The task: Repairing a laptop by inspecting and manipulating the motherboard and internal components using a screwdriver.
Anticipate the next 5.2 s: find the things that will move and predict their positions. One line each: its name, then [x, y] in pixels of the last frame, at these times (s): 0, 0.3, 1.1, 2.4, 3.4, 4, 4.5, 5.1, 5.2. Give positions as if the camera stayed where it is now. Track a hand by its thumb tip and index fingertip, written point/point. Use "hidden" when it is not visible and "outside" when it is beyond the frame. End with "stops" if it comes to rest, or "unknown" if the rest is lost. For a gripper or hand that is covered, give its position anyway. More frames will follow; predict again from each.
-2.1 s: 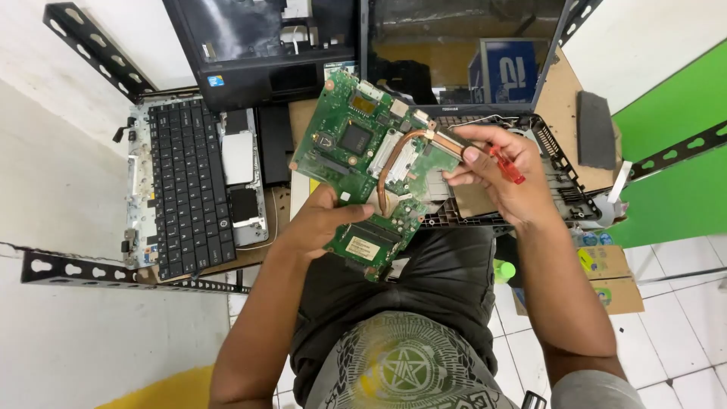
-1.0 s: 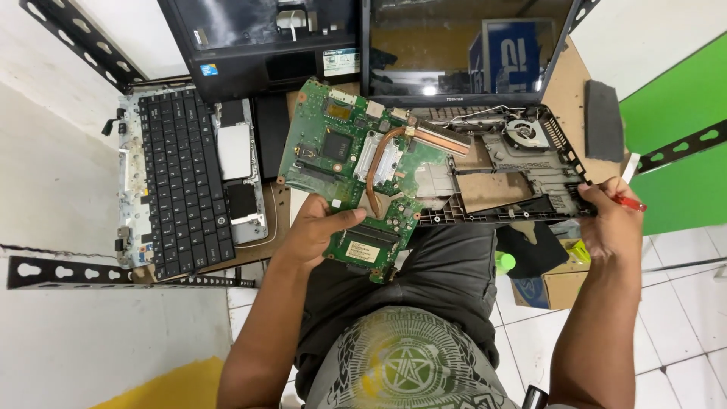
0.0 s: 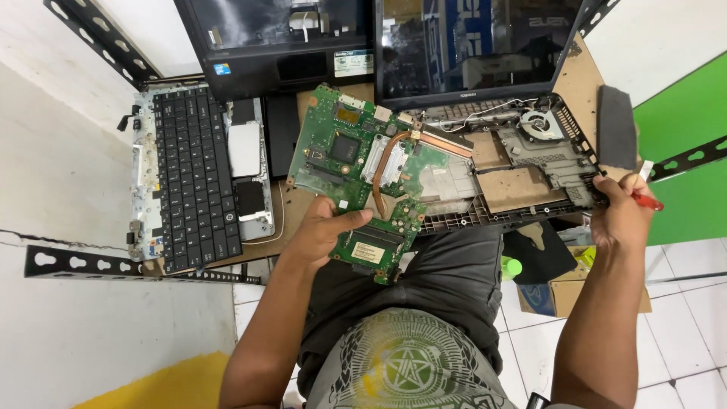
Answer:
green motherboard with copper heat pipe: [370, 178] [374, 181] [358, 177] [220, 157] [171, 165] [165, 165] [164, 176] [198, 167] [197, 167]
red-handled screwdriver: [641, 199] [640, 192] [634, 189] [372, 243] [373, 172] [352, 181] [307, 177] [303, 181] [303, 183]
open Toshiba laptop chassis with screen: [483, 114] [482, 113] [479, 110] [438, 124] stops
silver optical drive with yellow label: hidden hidden hidden [340, 200] [319, 144] [296, 155] [258, 154] [270, 136] [271, 132]
left hand: [364, 215]/[325, 211] [369, 217]/[328, 212] [358, 208]/[316, 209] [228, 185]/[220, 182] [178, 188]/[152, 207] [174, 187]/[146, 207] [166, 205]/[144, 218] [179, 186]/[183, 173] [174, 180]/[188, 170]
right hand: [599, 178]/[626, 196] [599, 175]/[632, 194] [609, 160]/[629, 175] [366, 239]/[342, 213] [349, 164]/[343, 156] [328, 165]/[320, 162] [286, 162]/[282, 162] [292, 169]/[291, 168] [290, 171]/[291, 171]

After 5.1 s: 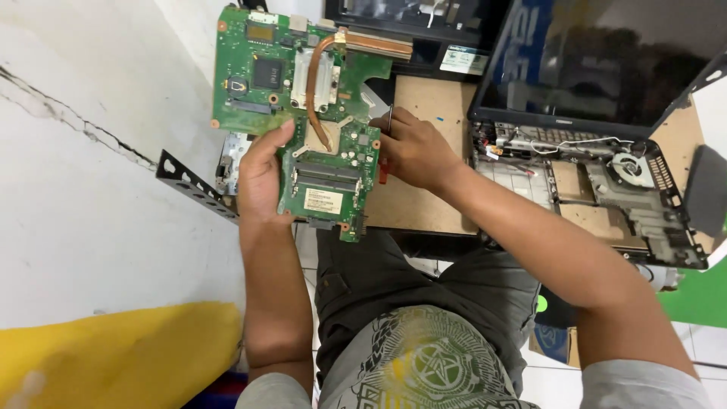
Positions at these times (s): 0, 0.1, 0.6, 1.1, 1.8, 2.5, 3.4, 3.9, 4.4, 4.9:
green motherboard with copper heat pipe: [304, 116] [307, 115] [313, 117] [337, 123] [327, 120] [295, 111] [297, 114] [293, 113] [295, 115] [300, 117]
red-handled screwdriver: [385, 159] [384, 161] hidden hidden [462, 178] [489, 241] [493, 232] [490, 208] [502, 191] [495, 146]
open Toshiba laptop chassis with screen: [575, 134] [575, 134] [575, 134] [575, 134] [575, 134] [576, 143] [578, 128] [579, 114] stops
left hand: [283, 130]/[288, 118] [284, 122]/[296, 116] [310, 156]/[304, 140] [306, 169]/[306, 148] [324, 155]/[327, 129] [293, 137]/[272, 158] [297, 144]/[281, 156] [293, 147]/[280, 154] [294, 151]/[283, 154] [300, 151]/[290, 150]
right hand: [377, 143]/[377, 142] [375, 146]/[376, 145] [341, 165]/[340, 127] [349, 172]/[352, 134] [430, 176]/[429, 150] [458, 256]/[462, 234] [456, 241]/[461, 219] [454, 214]/[462, 190] [466, 188]/[474, 172] [477, 146]/[479, 136]

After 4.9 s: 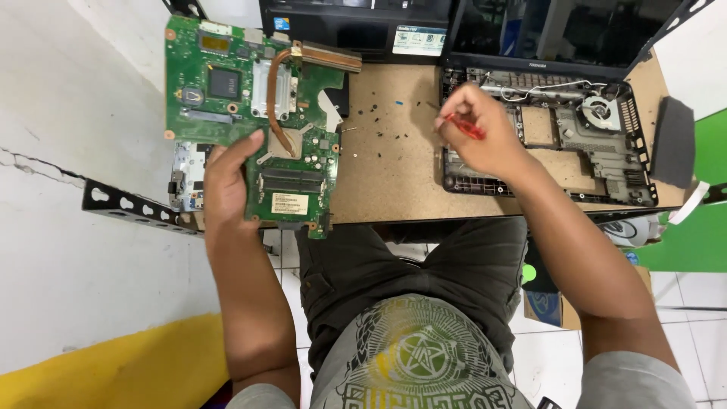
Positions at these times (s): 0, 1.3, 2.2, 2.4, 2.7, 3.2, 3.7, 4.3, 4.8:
green motherboard with copper heat pipe: [261, 119] [291, 125] [429, 134] [444, 140] [442, 138] [457, 127] stops
red-handled screwdriver: [459, 123] [416, 120] [600, 122] [601, 131] [560, 124] [542, 118] [539, 120] [524, 126] [520, 162]
left hand: [266, 153]/[256, 154] [294, 156]/[285, 152] [437, 150]/[416, 142] [452, 155]/[427, 129] [452, 146]/[413, 124] [463, 125]/[435, 145] [457, 107]/[452, 107] [467, 131]/[478, 123] [461, 157]/[473, 159]
right hand: [442, 125]/[442, 114] [402, 123]/[393, 127] [590, 105]/[578, 107] [580, 115]/[571, 119] [542, 112]/[531, 117] [526, 109]/[518, 113] [523, 113]/[515, 118] [508, 124]/[498, 130] [502, 160]/[497, 156]

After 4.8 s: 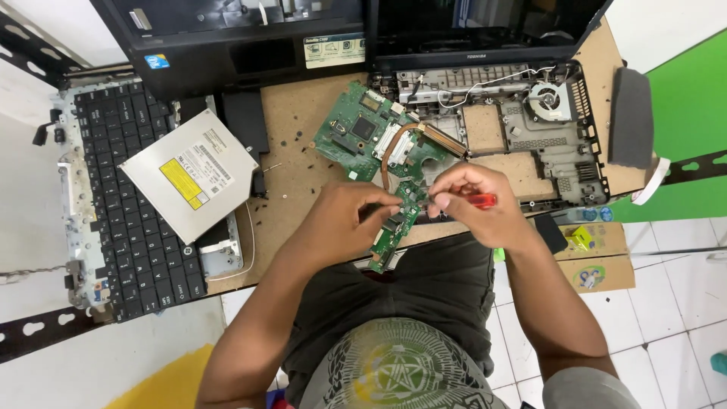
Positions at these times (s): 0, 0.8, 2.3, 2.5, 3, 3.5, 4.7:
red-handled screwdriver: [457, 201] [455, 211] [472, 180] [463, 162] [443, 156] [432, 157] [434, 163]
left hand: [390, 204]/[404, 204] [399, 222]/[409, 223] [404, 200]/[409, 170] [411, 208]/[405, 186] [417, 209]/[405, 189] [416, 208]/[406, 187] [406, 183]/[408, 180]
right hand: [437, 200]/[431, 196] [432, 219]/[445, 209] [451, 185]/[461, 176] [444, 168]/[453, 154] [421, 167]/[431, 154] [413, 164]/[420, 150] [421, 172]/[422, 157]

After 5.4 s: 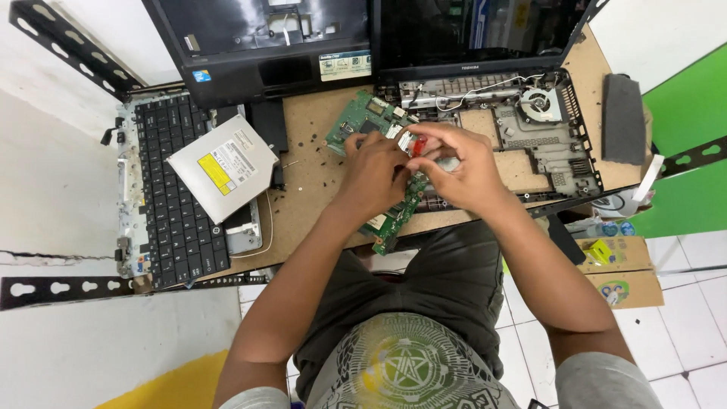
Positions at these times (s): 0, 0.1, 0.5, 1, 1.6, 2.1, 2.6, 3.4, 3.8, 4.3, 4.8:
left hand: [408, 171]/[407, 173] [406, 173]/[407, 171] [409, 164]/[412, 166] [418, 165]/[419, 166] [416, 170]/[413, 167] [417, 169]/[408, 168] [422, 168]/[416, 169] [418, 167]/[419, 167] stops
right hand: [408, 161]/[409, 132] [416, 157]/[409, 125] [408, 155]/[402, 135] [409, 157]/[410, 144] [412, 152]/[405, 148] [421, 155]/[404, 142] [422, 148]/[414, 138] [424, 148]/[415, 140] [419, 152]/[417, 139] [425, 150]/[413, 133] [418, 147]/[415, 146]

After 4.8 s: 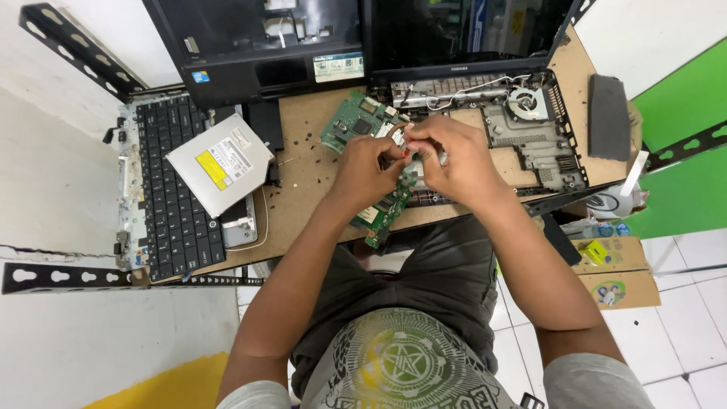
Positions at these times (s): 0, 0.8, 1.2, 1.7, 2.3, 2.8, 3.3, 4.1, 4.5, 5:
green motherboard with copper heat pipe: [376, 164] [374, 161] [372, 165] [372, 164] [373, 169] [364, 165] [359, 170] [353, 170] [351, 174] [348, 182]
red-handled screwdriver: [407, 151] [409, 151] [409, 156] [409, 161] [409, 167] [411, 168] [408, 172] [416, 171] [418, 175] [412, 182]
left hand: [408, 158]/[406, 158] [353, 166]/[334, 162] [357, 179]/[338, 163] [355, 182]/[340, 168] [376, 183]/[367, 166] [376, 188]/[348, 151] [371, 204]/[357, 190] [376, 194]/[385, 189] [369, 205]/[372, 185] [366, 208]/[358, 175]
right hand: [407, 140]/[405, 139] [414, 154]/[412, 148] [422, 160]/[413, 160] [412, 155]/[418, 156] [417, 163]/[413, 160] [426, 163]/[421, 156] [424, 174]/[425, 175] [434, 173]/[416, 170] [430, 181]/[420, 178] [414, 187]/[410, 185]

